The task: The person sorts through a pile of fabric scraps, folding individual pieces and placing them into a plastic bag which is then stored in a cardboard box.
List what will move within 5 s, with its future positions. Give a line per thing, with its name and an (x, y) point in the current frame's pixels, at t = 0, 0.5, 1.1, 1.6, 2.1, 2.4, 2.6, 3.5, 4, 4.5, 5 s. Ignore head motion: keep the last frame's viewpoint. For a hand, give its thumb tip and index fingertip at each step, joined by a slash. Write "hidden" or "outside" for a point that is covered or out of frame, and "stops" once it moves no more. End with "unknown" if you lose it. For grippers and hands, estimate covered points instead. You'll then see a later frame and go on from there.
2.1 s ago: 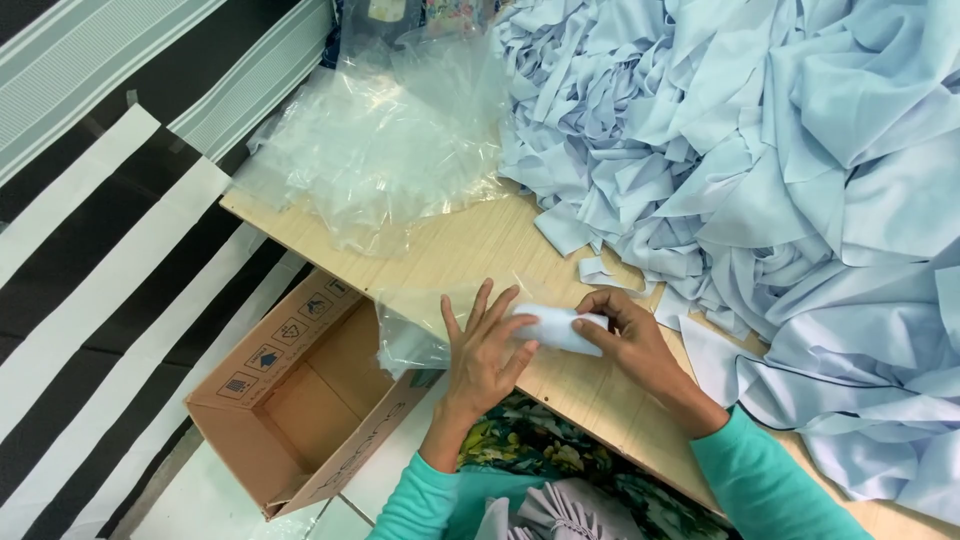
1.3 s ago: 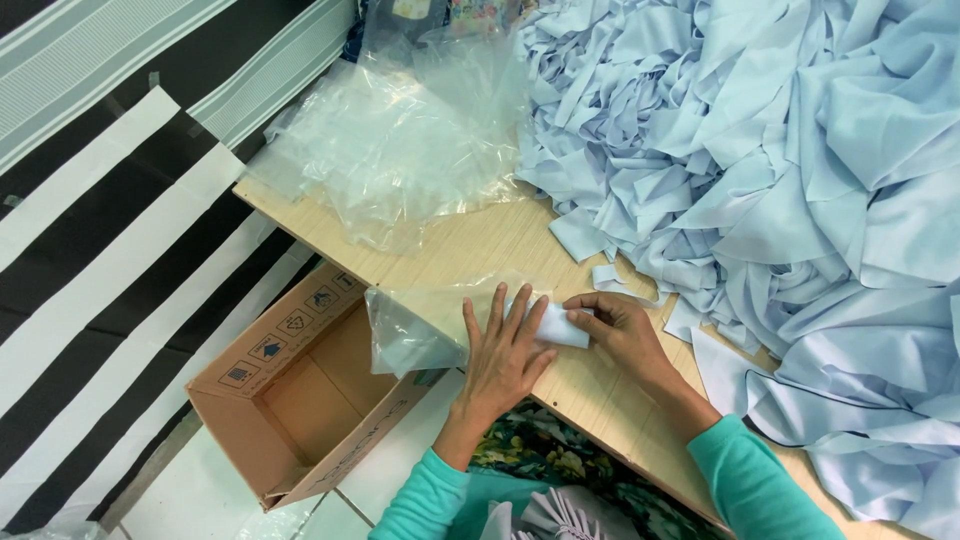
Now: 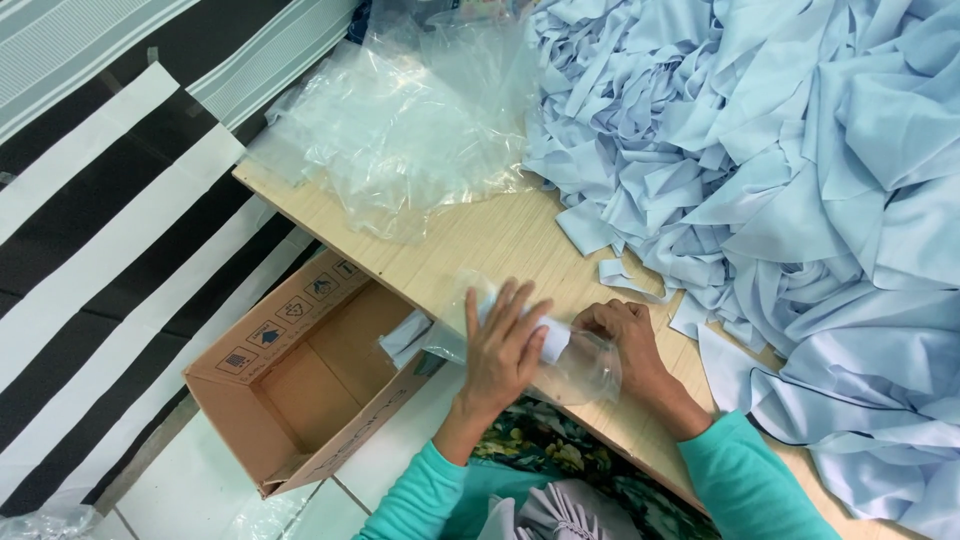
rolled light blue fabric: (525, 326) (493, 293) (483, 284) (459, 269) (436, 250) (423, 234) (428, 235) (446, 235) stops
clear plastic bag: (533, 342) (521, 322) (536, 307) (493, 283) (489, 261) (463, 241) (465, 232) stops
curved light blue fabric piece: hidden hidden hidden hidden hidden (859, 446) (815, 398) (907, 410) (812, 382) (762, 359) (755, 383)
left hand: (548, 330)/(552, 301) (555, 329)/(552, 287) (556, 321)/(551, 281) (542, 297)/(524, 259) (529, 280)/(504, 237) (514, 257)/(484, 214) (537, 266)/(510, 213) (738, 351)/(742, 313) (665, 303)/(661, 264) (580, 284)/(589, 258) (578, 301)/(586, 271)
right hand: (573, 345)/(579, 332) (574, 309)/(568, 310) (617, 290)/(607, 282) (548, 329)/(571, 300) (599, 295)/(596, 295) (697, 331)/(687, 326) (900, 390)/(910, 376) (805, 423)/(804, 409) (915, 403)/(949, 378) (881, 420)/(875, 406) (835, 438)/(833, 386)

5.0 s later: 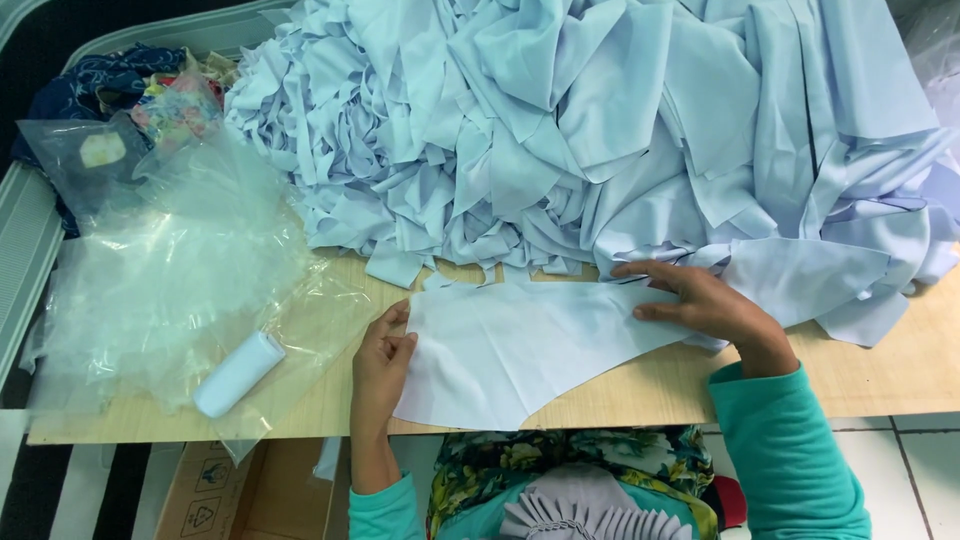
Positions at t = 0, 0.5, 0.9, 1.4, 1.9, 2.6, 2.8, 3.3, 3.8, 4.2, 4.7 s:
curved light blue fabric piece: (507, 342) (510, 350) (464, 343) stops
long light blue fabric scrap: (802, 276) (802, 276) (801, 291) (841, 319) (661, 375) (646, 371) (636, 338) (649, 252) (620, 242) hidden hidden
light blue fabric piece with dark line: (795, 135) (795, 135) (795, 135) (795, 135) (795, 135) (795, 135) (795, 135) (795, 135) (830, 128) (901, 171) outside
left hand: (410, 334)/(403, 304) (409, 345)/(395, 321) (466, 348)/(460, 318) (564, 393)/(569, 366) (624, 415)/(621, 378) (603, 446)/(606, 405) (581, 407)/(593, 362) (567, 270)/(565, 250) (661, 295)/(684, 262) (668, 212)/(673, 214) (659, 236)/(672, 214)
right hand: (640, 311)/(619, 270) (657, 312)/(628, 279) (851, 245)/(875, 213) (924, 348)/(936, 336) (644, 468)/(645, 474) (716, 299)/(679, 276) (717, 274)/(711, 259) (798, 218)/(801, 202) (818, 175)/(845, 161) (957, 161)/(948, 160) outside

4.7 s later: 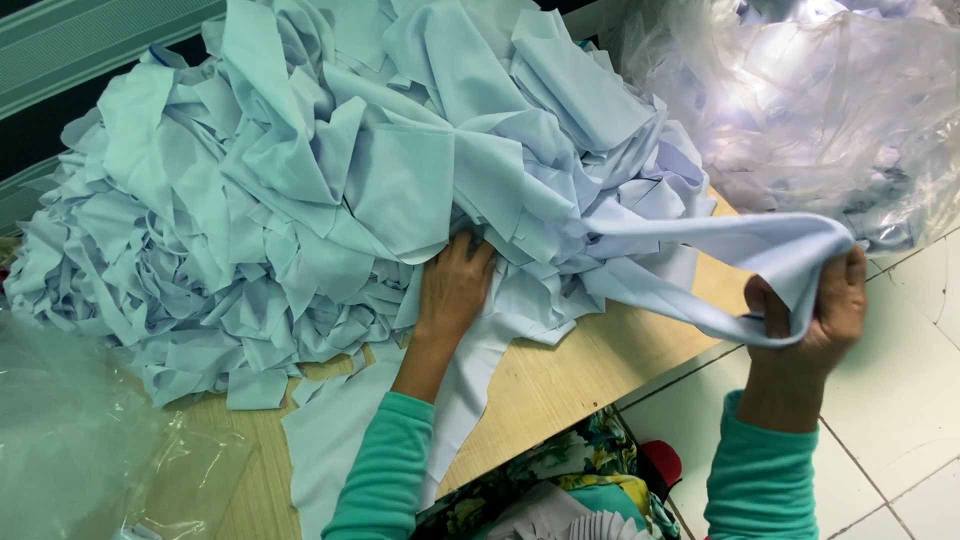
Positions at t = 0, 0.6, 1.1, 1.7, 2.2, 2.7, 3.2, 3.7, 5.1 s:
light blue fabric piece with dark line: (735, 255) (510, 388) (386, 415) (360, 444) (330, 473) (321, 480) (338, 476) (333, 490) (276, 444)
left hand: (490, 262)/(491, 240) (550, 479)/(543, 391) (390, 463)/(402, 457) (373, 465)/(400, 486) (361, 482)/(390, 510) (367, 501)/(387, 531) (418, 507)/(440, 491) (381, 465)/(359, 468) (260, 373)/(233, 377)
right hand: (789, 261)/(828, 237) (558, 441)/(570, 437) (495, 354)/(481, 328) (422, 439)/(409, 430) (408, 463)/(402, 457) (413, 471)/(401, 471) (467, 486)/(448, 492) (498, 402)/(489, 402) (440, 413)/(422, 373)

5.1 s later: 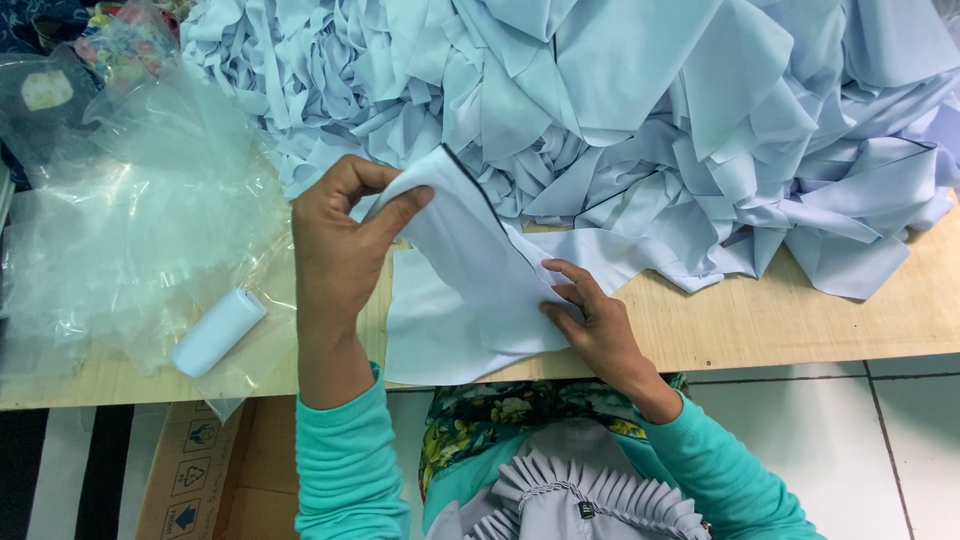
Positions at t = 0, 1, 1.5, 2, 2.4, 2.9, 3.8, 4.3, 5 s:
light blue fabric piece with dark line: (480, 255) (441, 293) (431, 277) (492, 245) (511, 297) (504, 297) (508, 298) (500, 292) (504, 288)
left hand: (430, 192)/(404, 186) (323, 257)/(320, 246) (298, 263)/(293, 252) (349, 256)/(357, 253) (389, 331)/(407, 334) (425, 347)/(417, 326) (395, 300)/(394, 285) (387, 285)/(389, 273) (393, 304)/(390, 289)
right hand: (547, 310)/(547, 265) (527, 290)/(527, 288) (560, 278)/(552, 267) (656, 258)/(644, 235) (640, 337)/(611, 326) (596, 284)/(584, 257) (614, 270)/(605, 257) (606, 242)/(593, 235) (612, 250)/(606, 220)

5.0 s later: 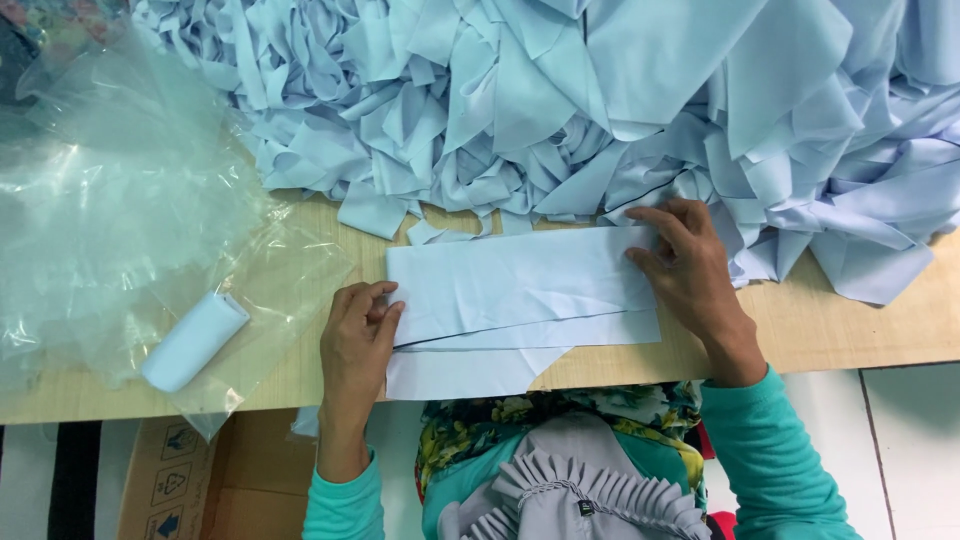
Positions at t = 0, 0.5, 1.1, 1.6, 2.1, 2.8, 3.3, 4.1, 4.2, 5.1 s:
curved light blue fabric piece: (473, 372) (482, 373) (472, 387) (463, 372) (446, 357) (448, 353) (439, 357) stops
light blue fabric piece with dark line: (521, 288) (505, 299) (505, 299) (505, 299) (505, 299) (505, 291) (510, 294) (510, 298) (509, 298) (502, 296)
left hand: (397, 305)/(393, 287) (454, 401)/(441, 383) (447, 411)/(438, 413) (415, 381)/(412, 375) (482, 410)/(478, 385) (486, 394)/(467, 357) (525, 375)/(512, 344) (582, 398)/(578, 329) (586, 393)/(578, 323) (587, 386)/(589, 319)
right hand: (636, 246)/(633, 214) (522, 402)/(516, 382) (502, 398)/(493, 391) (501, 357)/(496, 353) (503, 359)/(489, 338) (492, 327)/(490, 311) (524, 326)/(514, 315) (633, 344)/(632, 326) (638, 338)/(636, 325) (640, 312)/(650, 306)

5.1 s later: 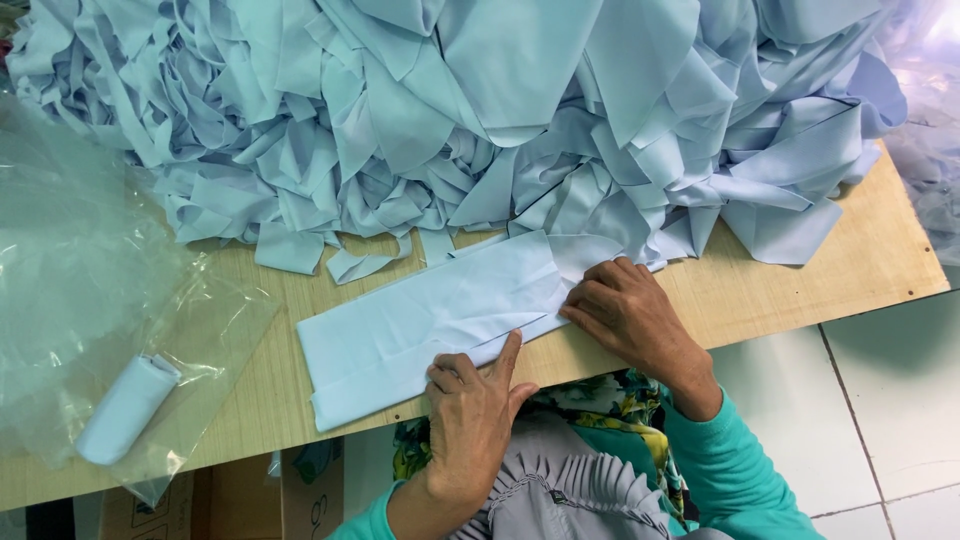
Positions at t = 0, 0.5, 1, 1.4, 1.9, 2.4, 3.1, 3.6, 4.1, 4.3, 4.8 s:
right hand: (563, 312)/(574, 304) (590, 259)/(606, 244) (551, 267)/(557, 261) (516, 278)/(512, 263) (538, 284)/(563, 264) (534, 286)/(550, 285) (526, 291)/(525, 282) (531, 289)/(535, 272) (552, 349)/(547, 309) (549, 343)/(546, 330) (554, 316)/(568, 308)

